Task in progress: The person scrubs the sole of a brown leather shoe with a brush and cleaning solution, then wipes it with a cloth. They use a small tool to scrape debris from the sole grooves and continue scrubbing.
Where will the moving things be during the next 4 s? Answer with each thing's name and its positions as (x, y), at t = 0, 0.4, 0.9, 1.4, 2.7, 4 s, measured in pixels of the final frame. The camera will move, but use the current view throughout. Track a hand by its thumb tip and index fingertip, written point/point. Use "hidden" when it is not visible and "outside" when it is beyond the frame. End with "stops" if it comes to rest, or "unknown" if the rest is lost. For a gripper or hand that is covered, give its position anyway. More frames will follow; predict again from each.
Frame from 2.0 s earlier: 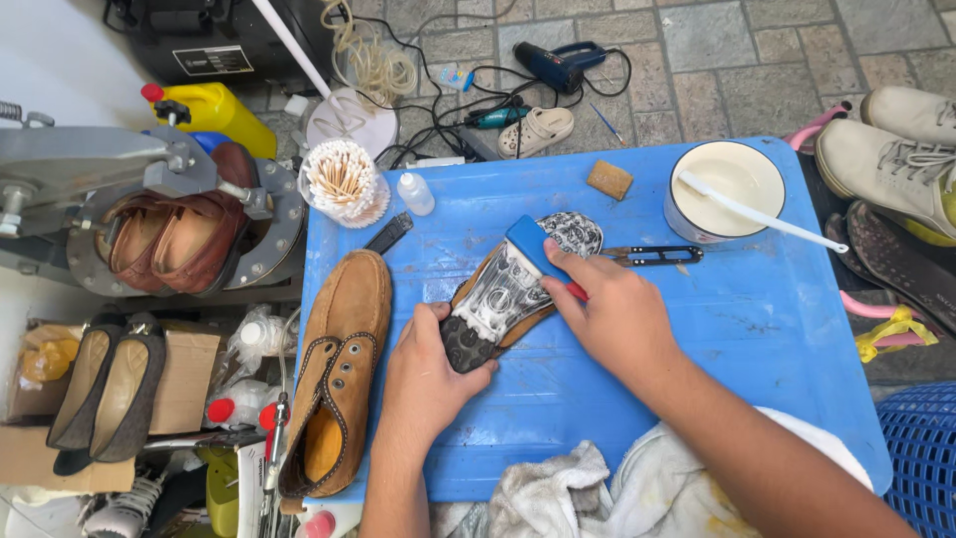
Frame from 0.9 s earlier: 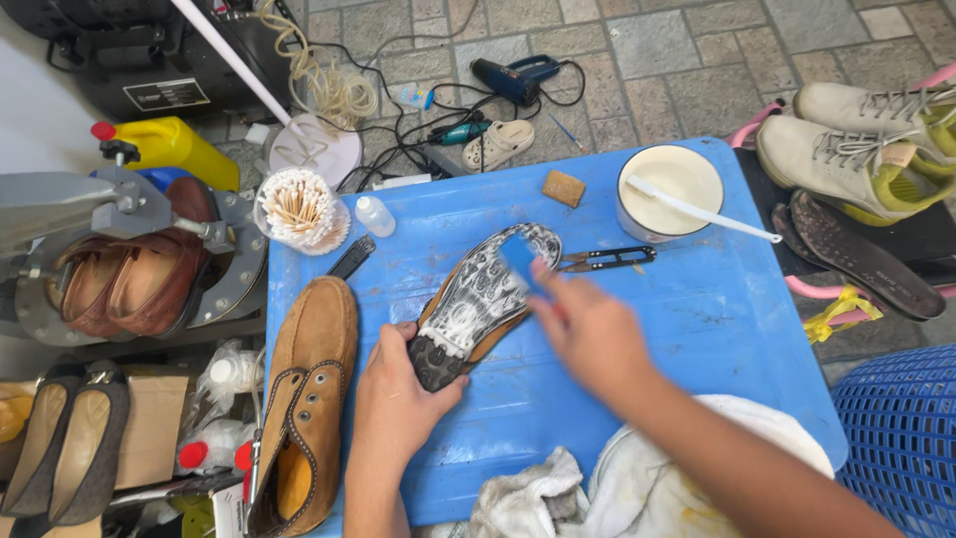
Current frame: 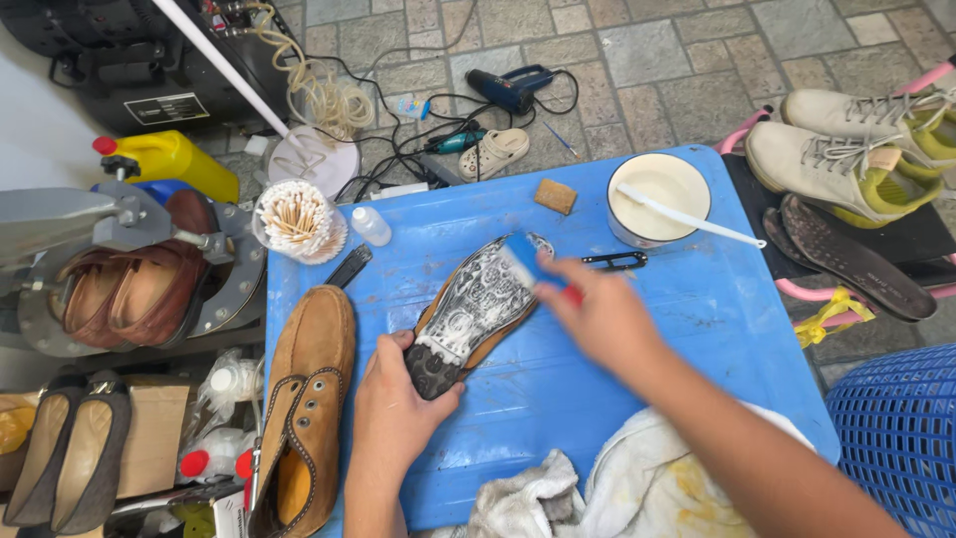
blue and red scrub brush: (542, 273) (560, 245) (503, 291) (511, 263) (492, 319) (570, 258)
right hand: (538, 292)/(542, 258) (550, 257)/(558, 229) (503, 308)/(500, 270) (505, 300)/(502, 262) (499, 347)/(499, 309) (565, 270)/(571, 241)

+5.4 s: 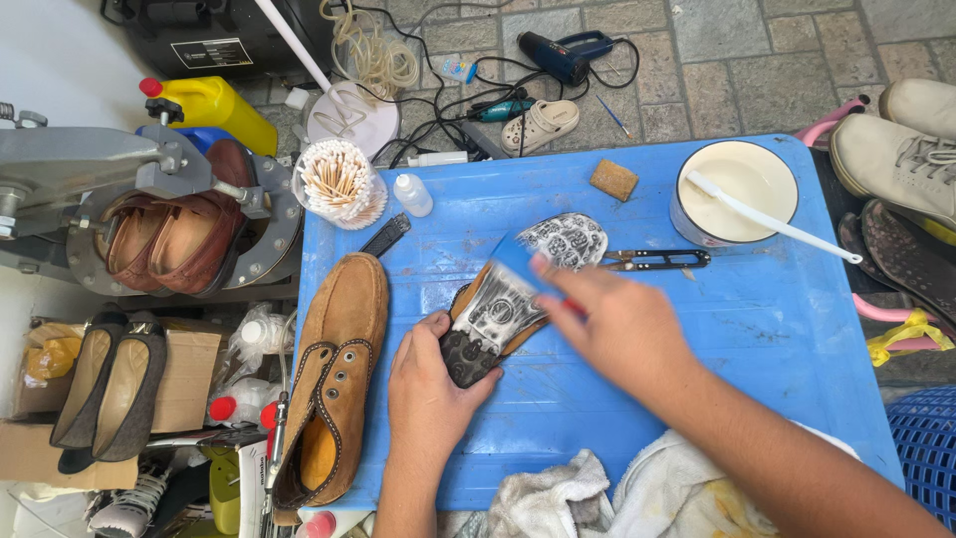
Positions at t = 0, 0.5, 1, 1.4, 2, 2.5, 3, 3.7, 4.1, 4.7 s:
blue and red scrub brush: (538, 278) (506, 333) (569, 249) (539, 272) (567, 271) (509, 334) (558, 253) (550, 265) (588, 235) (573, 306)
right hand: (545, 305)/(539, 266) (509, 370)/(499, 327) (569, 276)/(570, 235) (544, 313)/(541, 269) (564, 298)/(568, 257) (522, 373)/(513, 326) (556, 285)/(559, 240) (550, 293)/(549, 254) (581, 262)/(586, 226) (575, 327)/(581, 283)

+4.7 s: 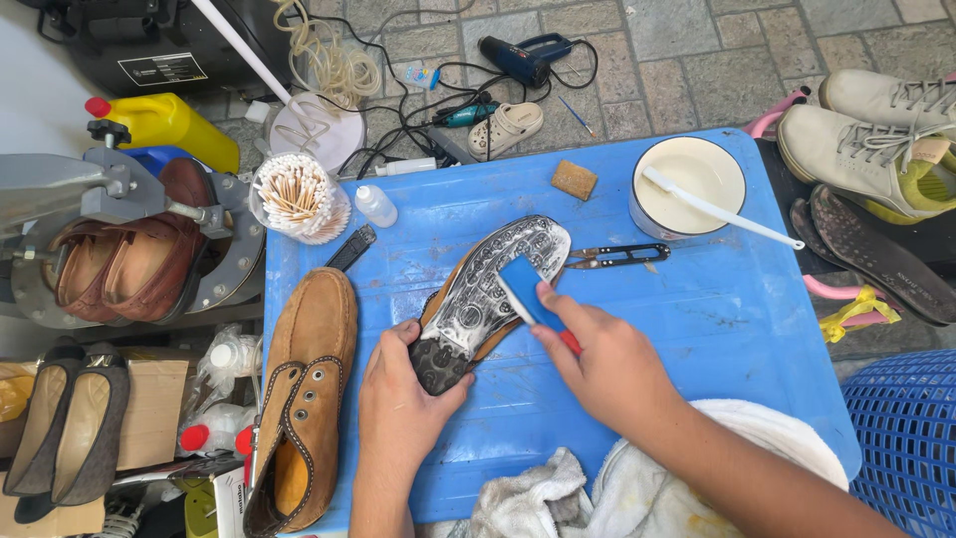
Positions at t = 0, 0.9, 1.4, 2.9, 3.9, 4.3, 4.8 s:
brown suede shoe with black sole: (487, 299) (482, 295) (492, 293) (486, 295) (485, 298) (487, 297) (441, 265)
blue and red scrub brush: (539, 305) (564, 242) (497, 303) (519, 256) (536, 239) (587, 245) (655, 310)
left hand: (468, 377)/(412, 331) (466, 377)/(409, 328) (469, 373)/(414, 325) (471, 377)/(418, 329) (473, 376)/(416, 329) (474, 373)/(414, 330) (426, 349)/(383, 309)
right hand: (542, 326)/(546, 281) (554, 271)/(565, 235) (508, 351)/(514, 300) (521, 284)/(525, 246) (533, 264)/(540, 236) (582, 259)/(596, 234) (646, 340)/(662, 286)

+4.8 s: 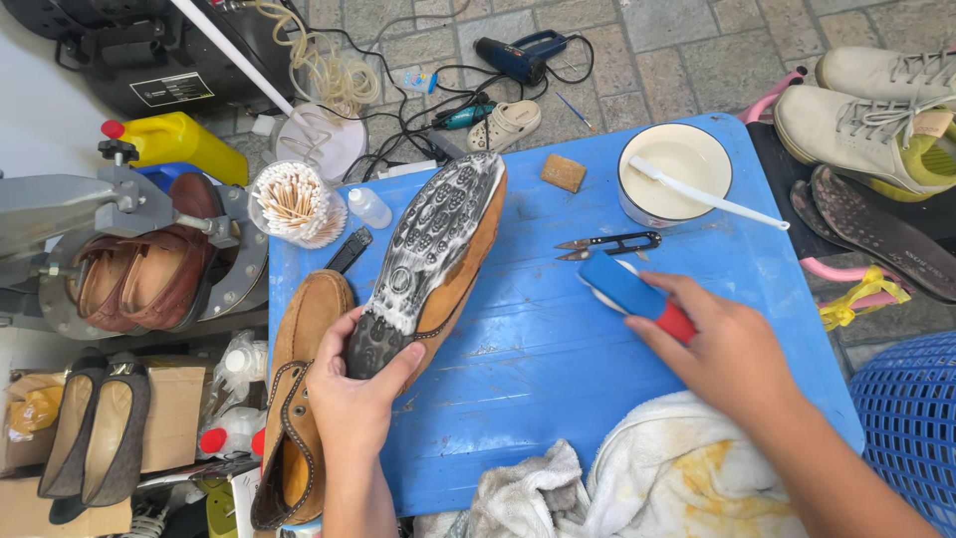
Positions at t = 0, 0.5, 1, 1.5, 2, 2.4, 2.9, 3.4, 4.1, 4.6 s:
brown suede shoe with black sole: (430, 262) (465, 285) (476, 291) (479, 294) (482, 282) (481, 291) (456, 325) (462, 312) (470, 317) (470, 298)
blue and red scrub brush: (642, 297) (676, 301) (681, 309) stops
stained white towel: (650, 471) (650, 471) (650, 471) (662, 473) (595, 418) (596, 409) (598, 393) (590, 407) (611, 398) (602, 425)
left hand: (417, 344)/(375, 307) (442, 359)/(387, 315) (451, 364)/(399, 309) (449, 373)/(400, 321) (449, 376)/(396, 341) (442, 374)/(394, 342) (451, 384)/(396, 358) (452, 381)/(395, 359) (455, 384)/(394, 358) (451, 380)/(391, 349)
right hand: (635, 328)/(649, 273) (671, 328)/(683, 280) (686, 336)/(691, 282) (546, 493)/(535, 462) (457, 367)/(418, 334) (453, 353)/(419, 305) (492, 300)/(484, 247) (472, 353)/(449, 302) (521, 313)/(538, 244) (485, 375)/(501, 290)

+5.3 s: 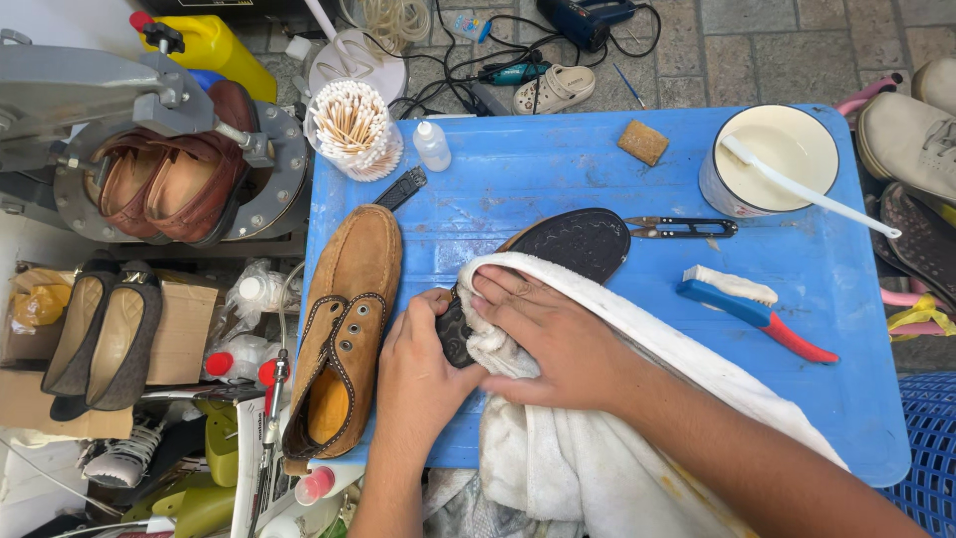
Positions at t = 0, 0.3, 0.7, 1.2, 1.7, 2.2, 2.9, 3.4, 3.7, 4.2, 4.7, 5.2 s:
brown suede shoe with black sole: (535, 272) (535, 276) (539, 270) (536, 281) (552, 285) (552, 344) stops
blue and red scrub brush: (753, 312) (753, 312) (753, 312) (753, 312) (753, 312) (762, 297) (681, 397) (608, 360) (608, 387) (600, 413) (701, 399) (631, 417)
stained white towel: (620, 411) (626, 417) (632, 416) (647, 424) (658, 424) (674, 434) (696, 446) (711, 452) (710, 452) (706, 454) (679, 451) (701, 452)
left hand: (482, 363)/(442, 304) (491, 359)/(443, 303) (492, 355)/(444, 303) (491, 358)/(442, 312) (497, 372)/(467, 296) (545, 372)/(527, 356) (560, 403)/(556, 344) (587, 374)/(570, 332) (566, 357)/(594, 342) (551, 360)/(577, 363) (529, 336)/(569, 334) (572, 324)/(603, 320)
right hand: (499, 382)/(480, 304) (505, 365)/(521, 348) (511, 368)/(502, 320) (554, 406)/(533, 367) (712, 361)/(724, 348) (790, 330)/(807, 318) (708, 419)/(675, 416) (642, 442)/(627, 407) (622, 450)/(616, 428) (617, 468)/(613, 433) (733, 425)/(710, 410) (636, 460)/(644, 423)

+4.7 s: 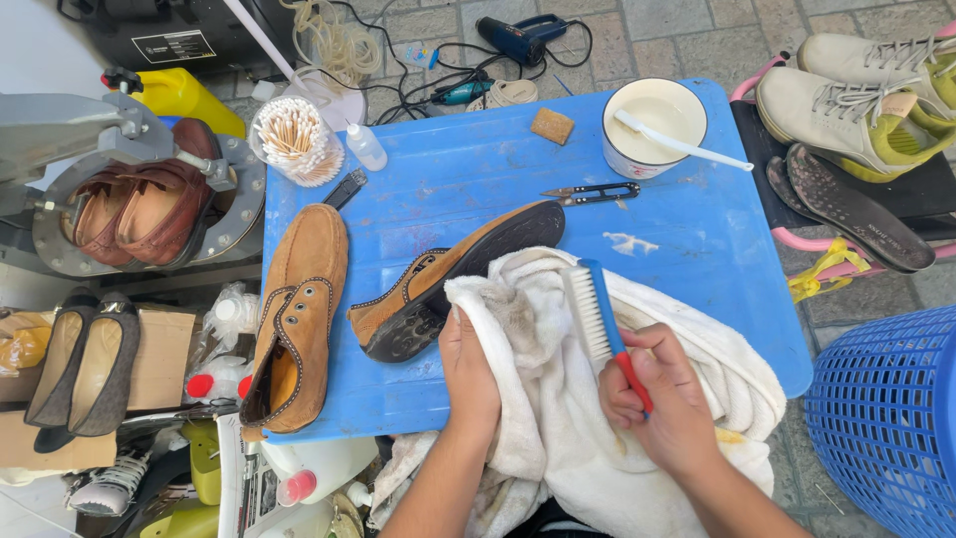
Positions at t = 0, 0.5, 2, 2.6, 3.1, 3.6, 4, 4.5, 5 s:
brown suede shoe with black sole: (451, 279) (451, 279) (451, 279) (451, 279) (451, 279) (444, 246) (437, 222) (453, 242) (457, 242)
blue and red scrub brush: (609, 336) (562, 367) (779, 291) (739, 241) (694, 237) stops
stained white towel: (605, 392) (623, 390) (635, 404) (625, 427) (627, 423) (565, 398) stops
left hand: (464, 303)/(503, 300) (500, 288)/(531, 285) (654, 299)/(673, 293) (601, 380)/(617, 368) (595, 396)/(605, 370) (458, 311)/(390, 234) (453, 294)/(384, 220) (461, 307)/(398, 245) (462, 308)/(401, 247)
right hand: (642, 358)/(622, 347) (573, 408)/(576, 373) (768, 326)/(793, 302) (735, 267)/(754, 237) (630, 302)/(628, 241) (508, 193)/(506, 174) (480, 248)/(503, 162) (548, 192)/(538, 207) (532, 220)/(518, 189)

